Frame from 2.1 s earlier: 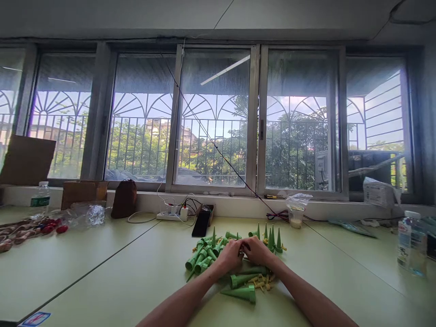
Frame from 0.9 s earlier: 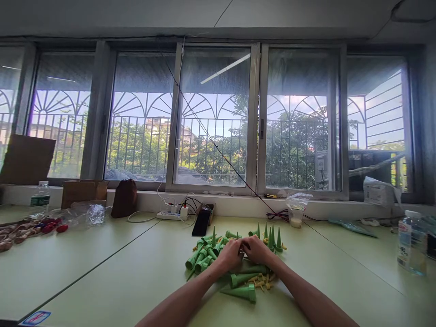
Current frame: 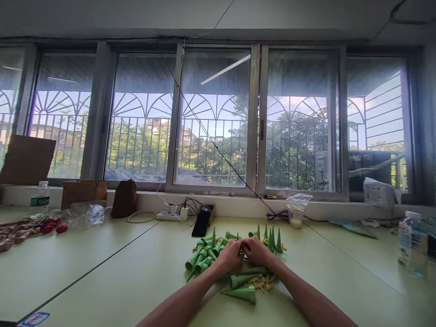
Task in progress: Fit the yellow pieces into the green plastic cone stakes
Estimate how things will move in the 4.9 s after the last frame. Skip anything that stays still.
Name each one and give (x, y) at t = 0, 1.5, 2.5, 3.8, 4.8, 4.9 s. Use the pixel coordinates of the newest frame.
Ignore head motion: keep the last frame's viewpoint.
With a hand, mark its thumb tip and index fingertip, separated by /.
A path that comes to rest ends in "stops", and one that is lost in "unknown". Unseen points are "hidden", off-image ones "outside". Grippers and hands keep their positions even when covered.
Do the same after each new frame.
left hand: (240, 254)/(244, 250) (240, 252)/(243, 250) (236, 242)/(240, 241) (236, 240)/(240, 240) (236, 237)/(240, 239) (236, 236)/(240, 239)
right hand: (245, 248)/(243, 253) (244, 246)/(242, 252) (245, 233)/(244, 240) (244, 236)/(241, 238) stops

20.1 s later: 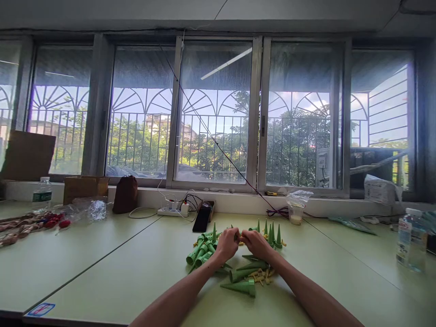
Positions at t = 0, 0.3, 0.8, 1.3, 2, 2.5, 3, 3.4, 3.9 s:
left hand: (237, 239)/(240, 240) (237, 239)/(240, 240) (237, 239)/(240, 240) (238, 239)/(240, 240) (239, 240)/(241, 240) (240, 244)/(243, 248) (239, 246)/(244, 249) (242, 239)/(250, 239) (241, 237)/(247, 237)
right hand: (241, 238)/(245, 243) (242, 238)/(245, 244) (241, 238)/(245, 245) (242, 238)/(245, 245) (243, 228)/(245, 236) (242, 230)/(242, 238) (241, 232)/(240, 237) (246, 226)/(244, 231) (256, 219)/(254, 224)

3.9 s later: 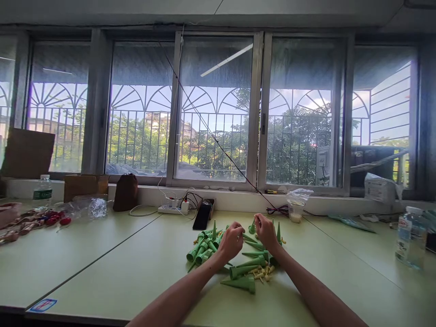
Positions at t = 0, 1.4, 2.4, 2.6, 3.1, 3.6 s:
right hand: (256, 217)/(254, 222) (257, 222)/(256, 222) (256, 223)/(255, 224) (250, 233)/(249, 235) (251, 243)/(247, 240) (246, 226)/(243, 225)

